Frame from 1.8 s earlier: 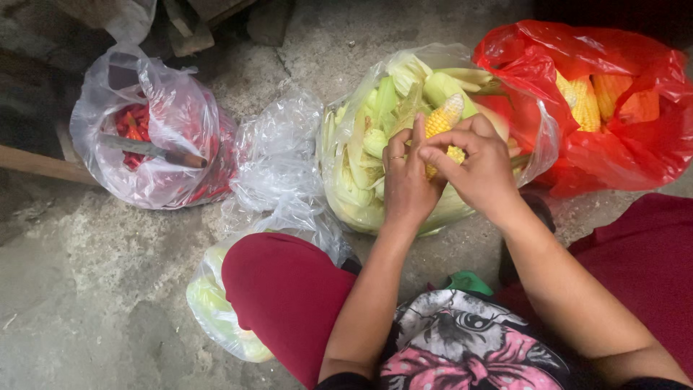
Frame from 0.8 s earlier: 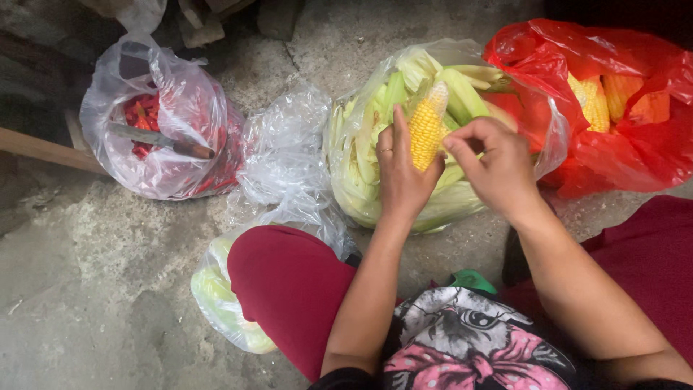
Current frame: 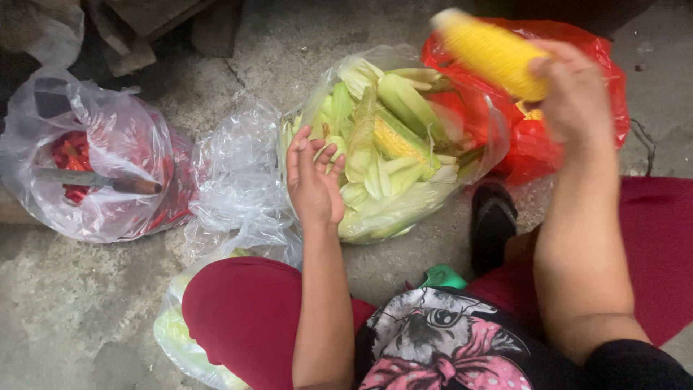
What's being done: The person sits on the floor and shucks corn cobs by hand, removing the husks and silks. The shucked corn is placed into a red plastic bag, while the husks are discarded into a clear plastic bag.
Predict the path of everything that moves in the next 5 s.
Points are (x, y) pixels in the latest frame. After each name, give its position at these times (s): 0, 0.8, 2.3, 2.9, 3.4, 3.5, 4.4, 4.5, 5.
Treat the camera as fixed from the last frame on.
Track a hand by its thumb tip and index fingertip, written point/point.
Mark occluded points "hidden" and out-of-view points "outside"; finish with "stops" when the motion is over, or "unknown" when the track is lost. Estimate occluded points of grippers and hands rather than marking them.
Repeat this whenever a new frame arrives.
shucked yellow corn cob: (493, 54) (536, 74) stops
pale yellow corn cob: (398, 141) (398, 141) (370, 155) (371, 186) (384, 141) (384, 139) (299, 127) (270, 131) (291, 127)
green corn husk: hidden hidden hidden hidden hidden hidden (356, 161) (351, 166) (378, 134)
left hand: (304, 146)/(306, 131) (402, 183)/(402, 154) (362, 150)/(370, 143) (365, 146)/(378, 151) (379, 140)/(372, 125) (360, 133)/(357, 119) (250, 74)/(236, 70) (214, 77)/(197, 76) (237, 97)/(211, 88)
right hand: (536, 67)/(527, 51) (494, 57)/(495, 49) (382, 107)/(382, 121) (369, 128)/(354, 133) (416, 94)/(405, 104) (444, 81)/(424, 96) (377, 179)/(399, 192) (397, 185)/(419, 201) (411, 157)/(420, 153)

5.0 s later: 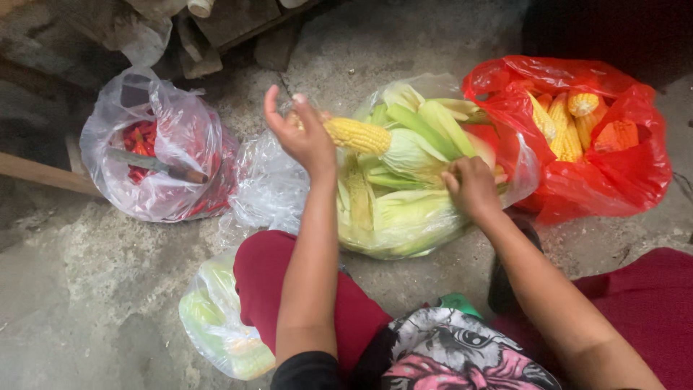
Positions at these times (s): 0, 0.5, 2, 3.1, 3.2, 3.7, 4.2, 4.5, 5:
pale yellow corn cob: (346, 133) (379, 141) (340, 154) (323, 155) (329, 158) (387, 148) (430, 144) (418, 139) (440, 126)
green corn husk: (420, 149) (431, 143) (437, 139) (405, 150) stops
left hand: (302, 104)/(281, 95) (352, 111)/(325, 94) (294, 109)/(282, 97) (266, 102)/(243, 92) (273, 101)/(249, 89) (302, 112)/(316, 94) (384, 143)/(371, 121) (382, 132)/(382, 130) (403, 160)/(380, 114)
right hand: (447, 175)/(457, 173) (391, 168)/(401, 118) (380, 178)/(385, 163) (383, 191)/(374, 142) (394, 174)/(386, 136) (426, 151)/(410, 158) (446, 178)/(446, 135) (440, 173)/(437, 135) (452, 163)/(462, 122)

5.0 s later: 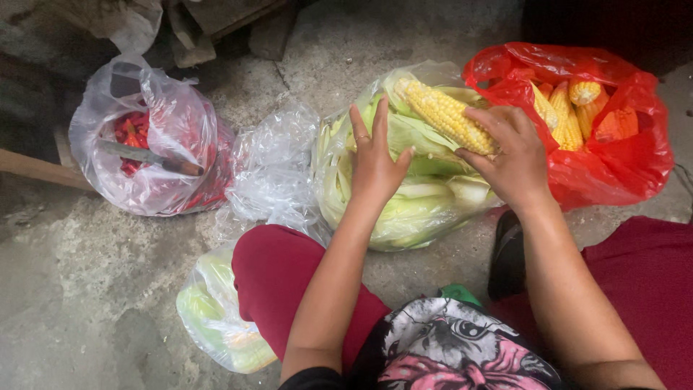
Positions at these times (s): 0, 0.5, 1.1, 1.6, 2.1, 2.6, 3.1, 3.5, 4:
pale yellow corn cob: (446, 115) (431, 124) (425, 116) (385, 128) (390, 128) (427, 135) (426, 136) (416, 132) (421, 129)
left hand: (406, 151)/(382, 104) (381, 136)/(347, 103) (430, 145)/(395, 110) (373, 131)/(381, 117) (399, 144)/(379, 107) (433, 166)/(418, 120) (424, 169)/(408, 124) (416, 164)/(390, 120) (413, 163)/(396, 110)
right hand: (458, 154)/(469, 111) (479, 120)/(455, 126) (469, 122)/(443, 130) (445, 137)/(435, 147) (450, 153)/(459, 125) (456, 117)/(454, 115) (446, 128)/(450, 123) (457, 127)/(458, 127) (429, 138)/(431, 129)

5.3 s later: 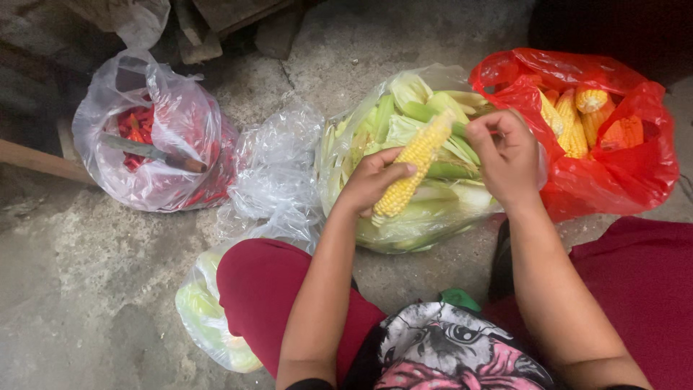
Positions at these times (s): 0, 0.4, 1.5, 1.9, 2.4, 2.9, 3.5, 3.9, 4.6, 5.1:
pale yellow corn cob: (413, 166) (410, 181) (410, 162) (411, 165) (409, 164) (415, 162) (416, 156) (397, 147) (589, 104) (552, 117)
clear plastic bag of green husks: (428, 160) (428, 160) (428, 160) (428, 160) (428, 160) (428, 160) (428, 160) (428, 160) (428, 160) (412, 167)
left hand: (411, 167)/(417, 151) (415, 182)/(416, 164) (395, 155)/(420, 162) (395, 156)/(420, 165) (397, 155)/(416, 160) (411, 156)/(421, 152) (418, 160)/(417, 140) (397, 136)/(389, 131) (360, 144)/(327, 120) (327, 178)/(324, 176)
right hand: (470, 122)/(471, 121) (458, 140)/(457, 137) (467, 125)/(468, 138) (482, 122)/(479, 124) (478, 126)/(479, 128) (434, 151)/(438, 142) (431, 170)/(423, 157) (410, 216)/(432, 131) (601, 103)/(622, 94) (470, 118)/(484, 100)

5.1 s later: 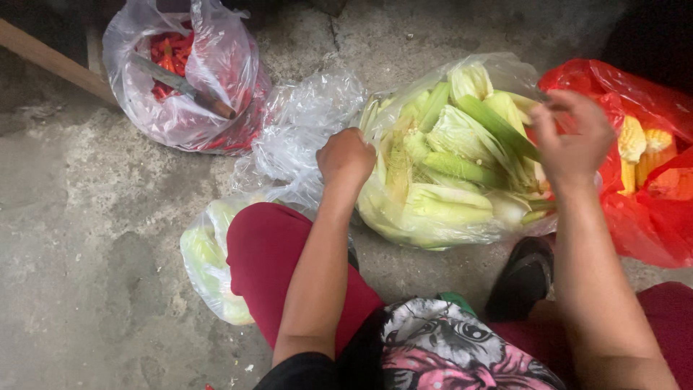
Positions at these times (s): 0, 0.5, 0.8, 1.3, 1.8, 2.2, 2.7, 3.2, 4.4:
deep yellow ear of corn: (507, 117) (507, 117) (507, 117) (499, 127) (484, 138) (475, 137) (496, 148) (478, 154) (479, 164)
clear plastic bag of green husks: (455, 154) (475, 160) (467, 154) (473, 153) stops
left hand: (364, 146)/(360, 144) (375, 123)/(372, 131) (378, 137)/(365, 132) (481, 145)/(476, 103) (468, 157)/(465, 97) (476, 164)/(460, 121) (481, 137)/(484, 131) (460, 123)/(480, 133) (476, 141)/(484, 147)
right hand: (534, 115)/(553, 99) (446, 203)/(457, 149) (533, 121)/(543, 112) (497, 148)/(519, 127) (485, 156)/(482, 145) (548, 117)/(559, 95) (537, 110)/(518, 122) (520, 118)/(502, 122) (507, 138)/(498, 127)

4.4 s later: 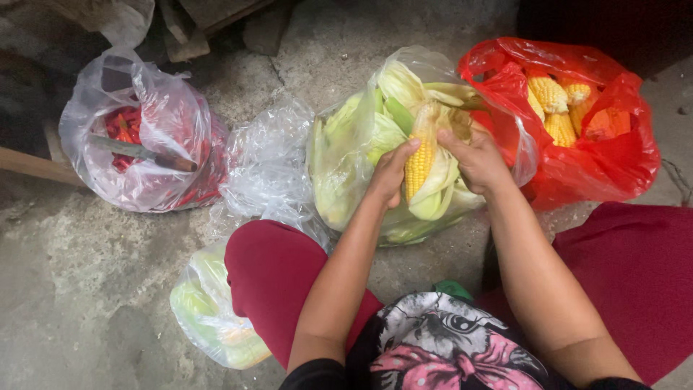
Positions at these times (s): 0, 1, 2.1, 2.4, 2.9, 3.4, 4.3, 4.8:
deep yellow ear of corn: (423, 160) (418, 141) (417, 154) (393, 128) (359, 141) (363, 142) (382, 139) (373, 139)
pale green corn husk: hidden (453, 130) (477, 132) (447, 144) (439, 146) (446, 131) (460, 133) (453, 137)
left hand: (418, 140)/(429, 143) (407, 136)/(397, 123) (414, 137)/(445, 160) (392, 119)/(412, 119) (380, 135)/(371, 135) (389, 134)/(369, 141) (398, 126)/(389, 119) (360, 116)/(374, 119)
right hand: (441, 132)/(433, 124) (457, 111)/(456, 114) (519, 98)/(493, 90) (476, 119)/(444, 110) (468, 122)/(474, 127) (493, 136)/(485, 111) (416, 135)/(421, 125) (419, 159)/(419, 148)

